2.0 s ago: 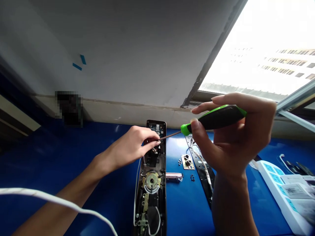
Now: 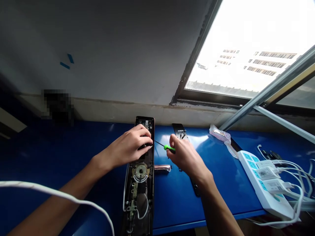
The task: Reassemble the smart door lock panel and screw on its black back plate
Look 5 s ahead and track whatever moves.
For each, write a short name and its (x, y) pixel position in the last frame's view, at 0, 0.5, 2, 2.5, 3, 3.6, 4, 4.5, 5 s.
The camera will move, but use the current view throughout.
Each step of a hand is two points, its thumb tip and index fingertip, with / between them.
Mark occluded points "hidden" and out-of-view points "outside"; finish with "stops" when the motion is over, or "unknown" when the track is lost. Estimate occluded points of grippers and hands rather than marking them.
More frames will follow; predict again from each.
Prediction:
green and black screwdriver: (168, 148) (161, 163) (165, 172) stops
small black plastic bracket: hidden hidden (141, 152) (181, 163) (184, 176) (183, 178) stops
left hand: (151, 146)/(152, 147) (149, 148)/(151, 147) (135, 137)/(136, 145) (171, 154)/(171, 159) (176, 168)/(174, 172) (172, 160)/(173, 165) (139, 136)/(146, 137) (137, 136)/(142, 140) (139, 136)/(145, 139)
right hand: (169, 149)/(170, 147) (157, 161)/(155, 155) (147, 149)/(146, 154) (185, 160)/(186, 165) (190, 173)/(189, 176) (185, 162)/(187, 169) (152, 148)/(148, 149) (145, 148)/(141, 147) (146, 148)/(143, 151)

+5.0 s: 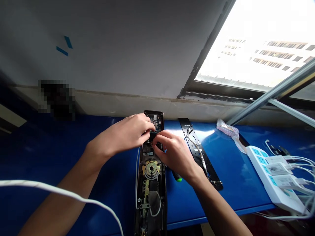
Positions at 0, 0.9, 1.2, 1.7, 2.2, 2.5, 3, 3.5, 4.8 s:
green and black screwdriver: (176, 175) (176, 175) (176, 175) (176, 175) (176, 175) (173, 162) (172, 163) (193, 121) (193, 109)
small red circuit board: (151, 144) (178, 142) stops
left hand: (149, 132)/(154, 135) (173, 144)/(176, 145) (172, 144)/(175, 145) (172, 143)/(175, 145) (171, 138)/(175, 140) (160, 128)/(165, 129) (149, 127)/(155, 124) (150, 126)/(155, 107) (152, 131)/(158, 113)
right hand: (156, 145)/(153, 148) (173, 143)/(172, 139) (173, 143)/(172, 137) (173, 144)/(172, 138) (175, 142)/(173, 142) (171, 156)/(176, 158) (172, 158)/(170, 155) (190, 123)/(191, 119) (184, 111)/(187, 94)

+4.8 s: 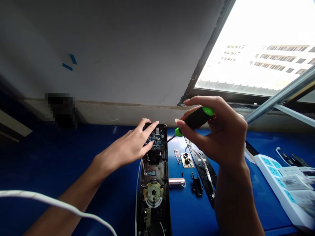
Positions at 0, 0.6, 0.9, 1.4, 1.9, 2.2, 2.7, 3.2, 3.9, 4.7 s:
green and black screwdriver: (190, 123) (185, 130) (184, 131) (182, 134) (185, 132) (185, 131) (186, 133) (183, 132) (187, 131) (185, 133)
left hand: (152, 141)/(158, 122) (158, 144)/(164, 131) (158, 141)/(163, 130) (157, 142)/(162, 132) (156, 144)/(162, 132) (156, 144)/(163, 133) (156, 144)/(163, 134) (157, 144)/(164, 135) (159, 144)/(165, 136) (161, 145)/(166, 139)
right hand: (182, 122)/(184, 106) (171, 122)/(182, 122) (170, 124)/(179, 125) (177, 135)/(175, 127) (178, 132)/(179, 121) (179, 132)/(178, 118) (182, 130)/(179, 118) (179, 133)/(178, 120) (180, 131)/(183, 122) (182, 133)/(181, 119)

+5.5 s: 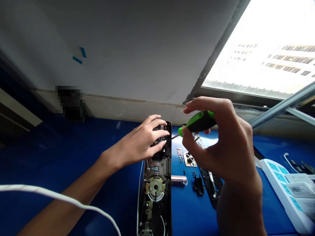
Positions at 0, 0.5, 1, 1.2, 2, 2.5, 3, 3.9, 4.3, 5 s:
green and black screwdriver: (193, 125) (222, 120) (220, 122) (210, 131) (224, 146) (217, 143) (186, 112) (164, 121) (161, 125) (164, 125)
left hand: (165, 143)/(170, 136) (169, 145)/(172, 137) (165, 143)/(168, 145) (172, 147)/(175, 151) (181, 153)/(184, 160) (182, 151)/(182, 157) (145, 132)/(151, 132) (150, 136)/(156, 131) stops
right hand: (187, 130)/(188, 110) (203, 123)/(213, 105) (206, 127)/(220, 104) (206, 133)/(206, 114) (221, 145)/(213, 130) (215, 144)/(206, 128) (180, 119)/(196, 87) (158, 123)/(159, 106) (156, 134)/(151, 113) (160, 126)/(154, 117)

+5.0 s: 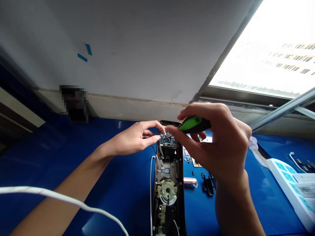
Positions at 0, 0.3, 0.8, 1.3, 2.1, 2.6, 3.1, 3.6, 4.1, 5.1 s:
right hand: (180, 128)/(179, 119) (180, 130)/(181, 111) (181, 129)/(180, 118) (182, 132)/(181, 118) (183, 133)/(182, 119) (182, 131)/(188, 126) (185, 132)/(183, 119) (185, 131)/(189, 123) (184, 134)/(184, 118) (184, 136)/(186, 117)

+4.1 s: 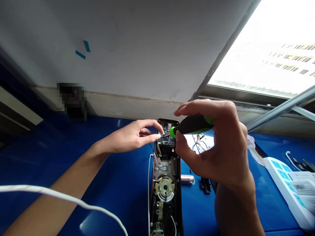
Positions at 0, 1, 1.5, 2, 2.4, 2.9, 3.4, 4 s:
green and black screwdriver: (187, 127) (189, 126) (188, 126) (228, 120) (240, 120) (232, 132) (237, 144) (242, 145)
left hand: (163, 137)/(165, 134) (162, 137)/(165, 134) (163, 138)/(166, 134) (166, 146)/(172, 132) (164, 144)/(168, 143) (175, 154)/(183, 157) (193, 152)/(195, 158) (189, 154)/(192, 159)
right hand: (181, 132)/(179, 115) (181, 133)/(182, 114) (181, 129)/(180, 115) (217, 120)/(236, 97) (230, 117)/(248, 92) (223, 134)/(231, 112) (235, 141)/(223, 125) (239, 143)/(229, 128)

